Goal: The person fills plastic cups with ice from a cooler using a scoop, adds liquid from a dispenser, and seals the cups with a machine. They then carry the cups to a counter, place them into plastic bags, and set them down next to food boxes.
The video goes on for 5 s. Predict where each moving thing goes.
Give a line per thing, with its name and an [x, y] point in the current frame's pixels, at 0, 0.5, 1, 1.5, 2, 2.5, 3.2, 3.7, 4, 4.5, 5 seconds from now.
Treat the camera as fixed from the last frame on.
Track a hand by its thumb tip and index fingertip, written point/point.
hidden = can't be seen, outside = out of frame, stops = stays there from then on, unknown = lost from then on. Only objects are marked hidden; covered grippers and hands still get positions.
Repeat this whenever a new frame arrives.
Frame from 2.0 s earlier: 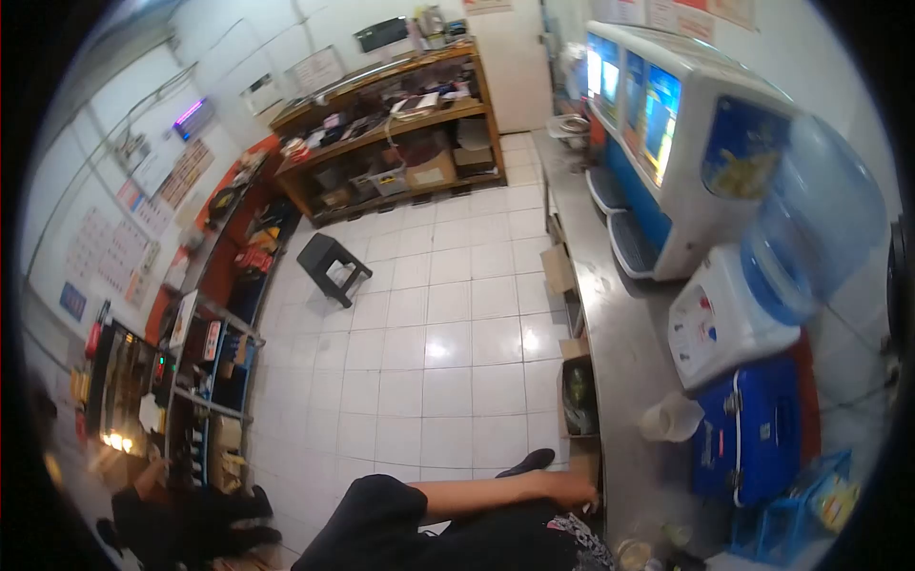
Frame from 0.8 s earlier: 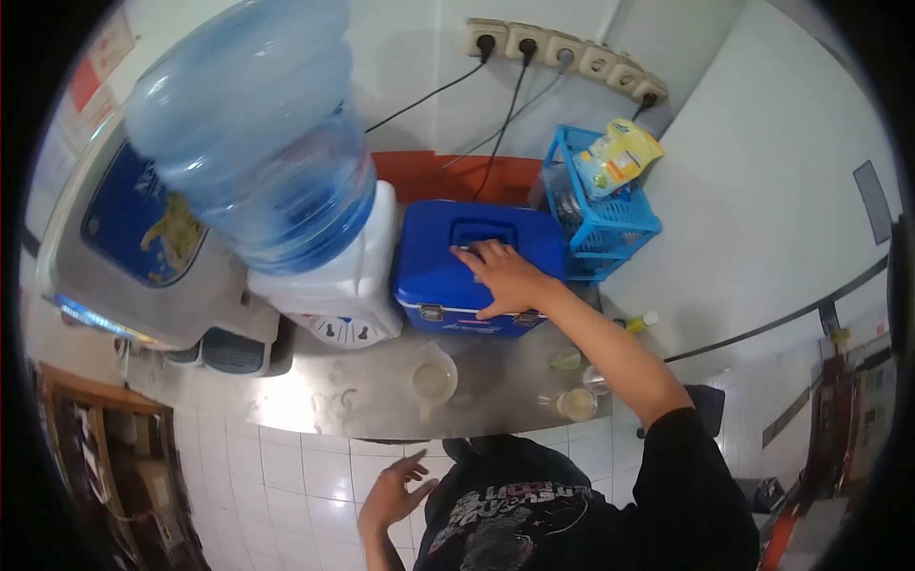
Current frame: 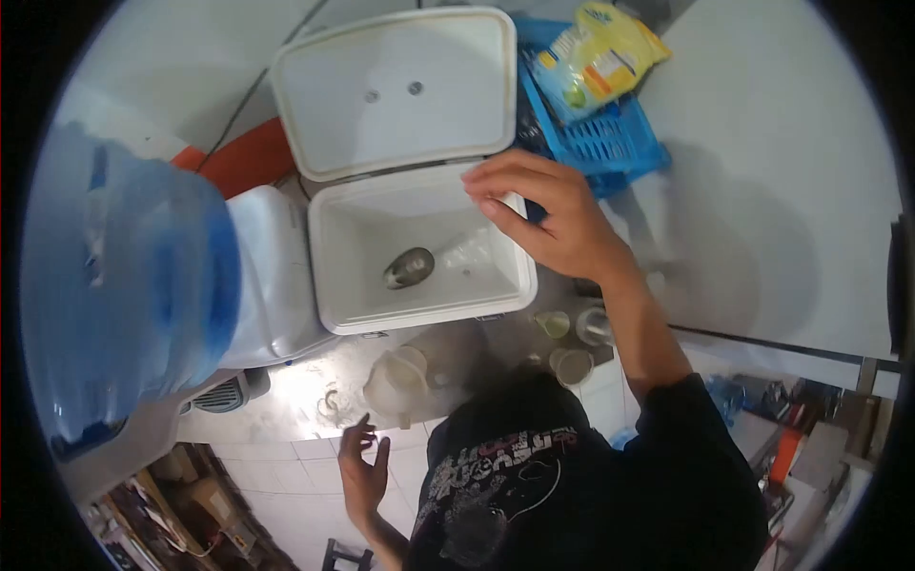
clear plastic cup: [595, 325] [599, 325] [629, 329] [520, 408] [482, 417] [502, 388] [503, 369] [514, 378] [499, 354] [623, 331] [600, 326]
clear plastic cup: hidden hidden hidden hidden [606, 330] [649, 341] [656, 378] [472, 452] [455, 473] [483, 455] [516, 444]
clear plastic cup: hidden hidden hidden hidden [606, 330] [652, 341] [661, 379] [477, 451] [459, 473] [487, 456] [516, 445]
left hand: [387, 439]/[371, 414] [425, 406]/[422, 390] [457, 446]/[453, 422] [569, 469]/[505, 379] [491, 481]/[455, 400] [524, 424]/[481, 375] [528, 395]/[501, 354] [503, 470]/[441, 414] [484, 483]/[426, 440] [515, 472]/[460, 413] [545, 463]/[493, 399]
right hand: [490, 199]/[479, 179] [619, 345]/[629, 319] [655, 353]/[671, 324] [600, 421]/[599, 372] [613, 342]/[620, 309] [659, 361]/[674, 328] [675, 398]/[681, 359] [528, 422]/[519, 384] [501, 378]/[494, 351] [619, 353]/[650, 332] [599, 343]/[626, 322]

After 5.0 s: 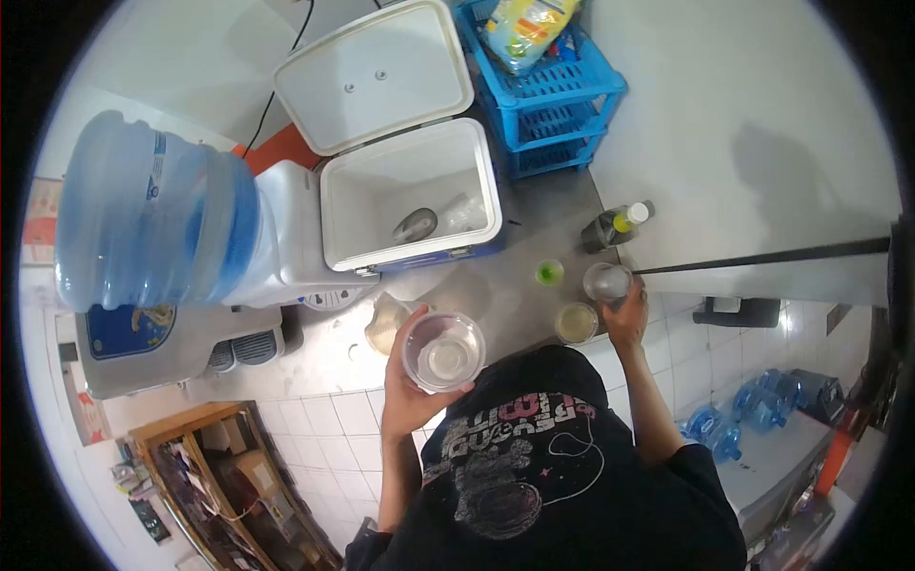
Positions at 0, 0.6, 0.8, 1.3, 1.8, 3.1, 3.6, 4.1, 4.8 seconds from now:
metal ice scoop: [417, 224] [417, 224] [417, 224] [417, 224] [417, 227] [406, 219] [393, 242] [372, 238] [366, 236]
clear plastic cup: [608, 283] [341, 226] stops
clear plastic cup: [443, 353] [455, 377] [425, 326] [354, 293] [350, 304] [342, 318] [339, 310] [328, 309] [336, 319]
clear plastic cup: [443, 354] [442, 382] [383, 380] [328, 360] [330, 366] [341, 382] [334, 373] [337, 366] [356, 376]
left hand: [475, 382]/[423, 304] [454, 408]/[444, 342] [400, 407]/[387, 350] [317, 392]/[345, 330] [356, 355]/[336, 279] [343, 341]/[331, 295] [342, 338]/[328, 288] [343, 332]/[308, 289] [346, 338]/[309, 303]
right hand: [601, 297]/[631, 275] [460, 343]/[457, 328] [448, 297]/[450, 289] [366, 227]/[376, 227] [444, 212]/[444, 208] [440, 213]/[426, 206] [412, 231]/[422, 231] [383, 226]/[402, 227] [375, 227]/[393, 227]

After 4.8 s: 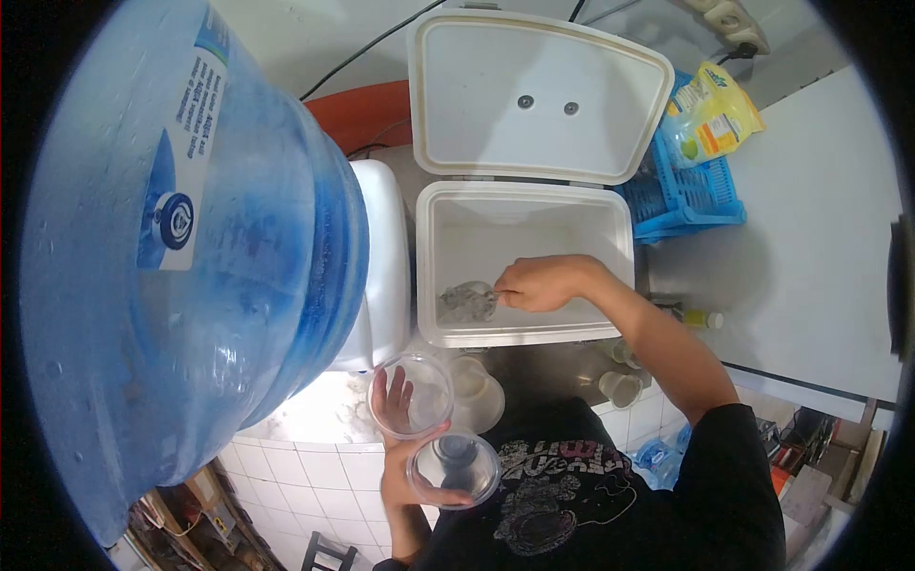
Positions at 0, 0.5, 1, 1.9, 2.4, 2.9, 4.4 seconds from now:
metal ice scoop: [470, 300] [484, 297] [529, 262] [648, 217] [505, 263] [477, 295] [635, 230]
clear plastic cup: [412, 395] [409, 390] [459, 361] [518, 282] [415, 380] [413, 387] [545, 271]
clear plastic cup: [453, 468] [453, 465] [501, 441] [552, 367] [469, 450] [473, 456] [577, 347]
left hand: [431, 422]/[363, 368] [429, 417]/[355, 361] [512, 451]/[482, 375] [562, 397]/[554, 316] [459, 408]/[360, 348] [472, 423]/[370, 354] [586, 377]/[587, 298]
right hand: [502, 299]/[514, 298] [527, 289]/[513, 291] [584, 262]/[562, 265] [726, 243]/[713, 227] [546, 272]/[536, 266] [515, 283]/[511, 283] [683, 225]/[672, 213]

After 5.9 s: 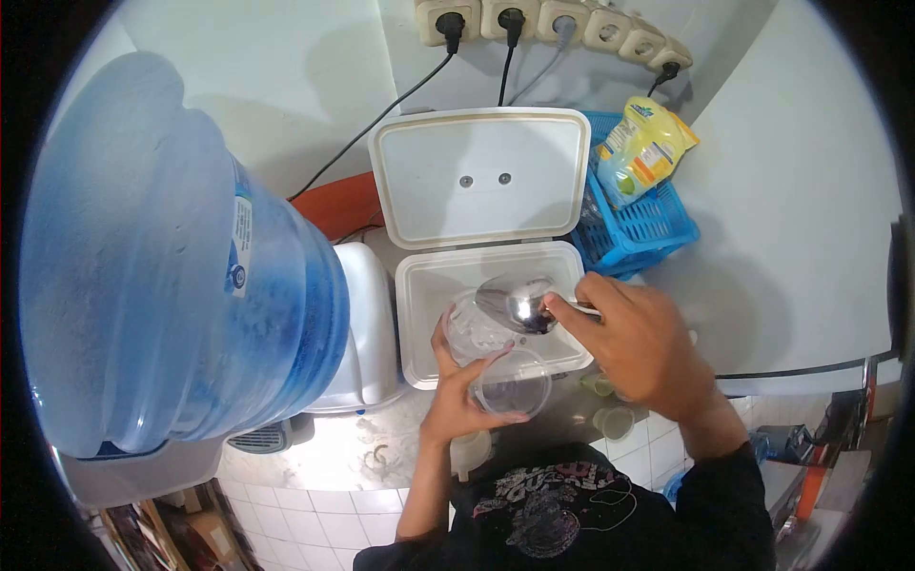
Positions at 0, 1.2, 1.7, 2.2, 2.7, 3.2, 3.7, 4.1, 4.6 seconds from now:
metal ice scoop: [523, 303] [380, 414] [351, 434] [378, 487] [516, 290] [521, 336] [526, 296] [478, 320] [456, 350]
clear plastic cup: [479, 327] [407, 477] [383, 466] [379, 463] stops
clear plastic cup: [512, 384] [449, 522] outside [377, 557] [393, 507] [405, 459] [422, 440] [418, 451] [411, 452]
left hand: [527, 411]/[511, 345] [464, 537]/[435, 497] outside/[365, 560] [405, 556]/[350, 539] [421, 518]/[368, 477] [432, 473]/[386, 427] [448, 461]/[406, 407] [444, 469]/[402, 418] [439, 470]/[395, 420]
right hand: [581, 329]/[562, 296] [428, 461]/[426, 448] [390, 455]/[389, 448] [417, 488]/[433, 473] [537, 292]/[535, 290] [542, 341]/[542, 339] [544, 323]/[538, 318] [516, 339]/[507, 332] [487, 344]/[485, 344]

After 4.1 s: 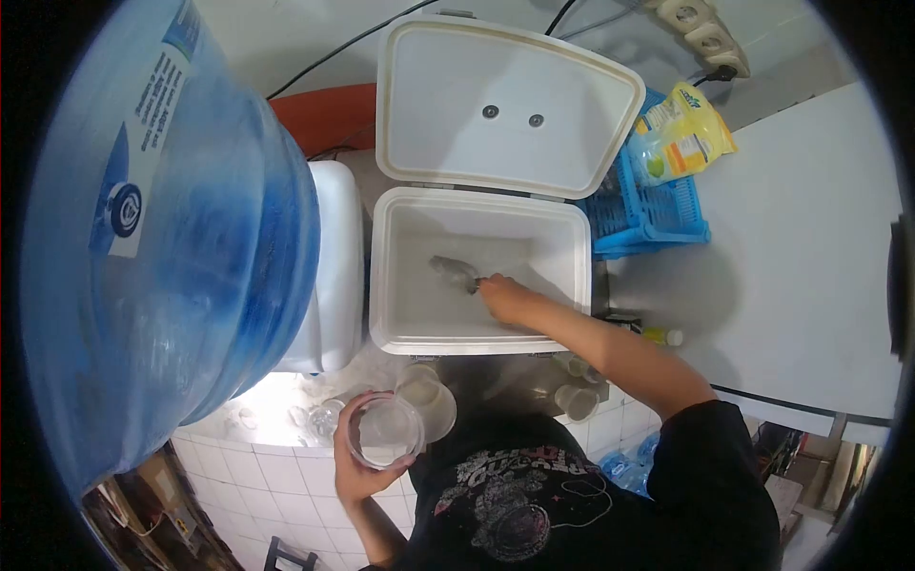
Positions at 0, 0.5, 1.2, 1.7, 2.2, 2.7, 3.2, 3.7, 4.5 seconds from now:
metal ice scoop: [456, 273] [427, 303] [430, 303] [461, 286] [543, 279] [512, 252] [456, 284] [426, 302] [505, 260]
clear plastic cup: [386, 431] [377, 432] [384, 431] [397, 420] [502, 300] [426, 340] [405, 421] [403, 413] [426, 353]
left hand: [416, 455]/[367, 389] [410, 456]/[359, 390] [418, 456]/[366, 389] [430, 444]/[374, 373] [520, 318]/[476, 246] [461, 357]/[409, 295] [437, 442]/[389, 376] [438, 433]/[389, 369] [456, 376]/[403, 303]
right hand: [496, 301]/[486, 291] [463, 301]/[459, 301] [466, 299]/[466, 295] [503, 287]/[498, 284] [606, 273]/[607, 262] [546, 272]/[540, 267] [495, 301]/[490, 298] [463, 303]/[465, 305] [553, 261]/[541, 248]

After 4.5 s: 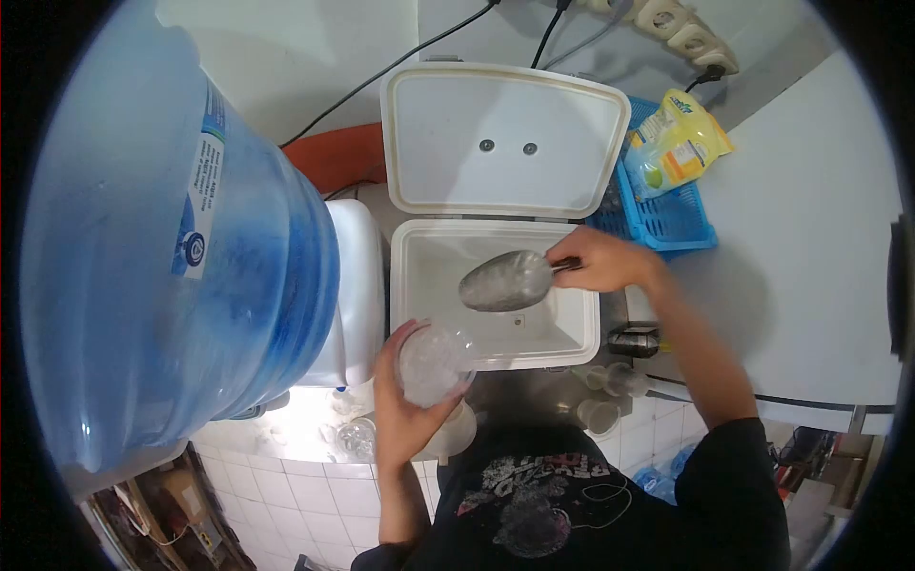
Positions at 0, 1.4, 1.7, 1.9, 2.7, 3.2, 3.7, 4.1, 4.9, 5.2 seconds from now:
metal ice scoop: [509, 280] [572, 269] [560, 280] [569, 296] [538, 271] [545, 251] [561, 235] [572, 224] [590, 220] [586, 228]
clear plastic cup: [436, 365] [501, 293] [507, 300] [504, 294] [503, 262] [531, 239] [549, 224] [557, 212] [573, 214] [579, 215]
left hand: [464, 387]/[414, 321] [526, 316]/[485, 244] [527, 321]/[492, 250] [520, 329]/[507, 246] [490, 296]/[533, 232] [492, 263]/[559, 207] [507, 241]/[582, 184] [512, 225]/[594, 172] unknown
right hand: [553, 278]/[542, 267] [635, 292]/[629, 280] [623, 296]/[616, 286] [630, 286]/[616, 273] [590, 262]/[576, 247] [603, 248]/[594, 226] [616, 232]/[610, 207] [628, 219]/[619, 193] [642, 215]/[634, 189] [640, 220]/[629, 193]

